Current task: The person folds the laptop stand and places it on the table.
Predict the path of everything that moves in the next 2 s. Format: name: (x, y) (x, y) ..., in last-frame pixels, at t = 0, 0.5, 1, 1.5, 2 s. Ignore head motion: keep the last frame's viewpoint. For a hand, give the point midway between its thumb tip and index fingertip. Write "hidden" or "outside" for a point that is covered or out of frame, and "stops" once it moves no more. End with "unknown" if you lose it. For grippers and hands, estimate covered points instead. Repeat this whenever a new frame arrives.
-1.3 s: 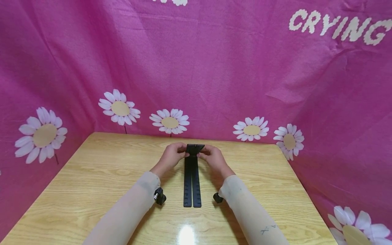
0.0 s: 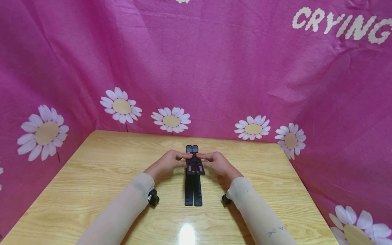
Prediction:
left hand: (194, 158) (193, 162) (193, 163) (193, 166) (192, 167)
right hand: (200, 158) (200, 162) (199, 163) (199, 166) (199, 168)

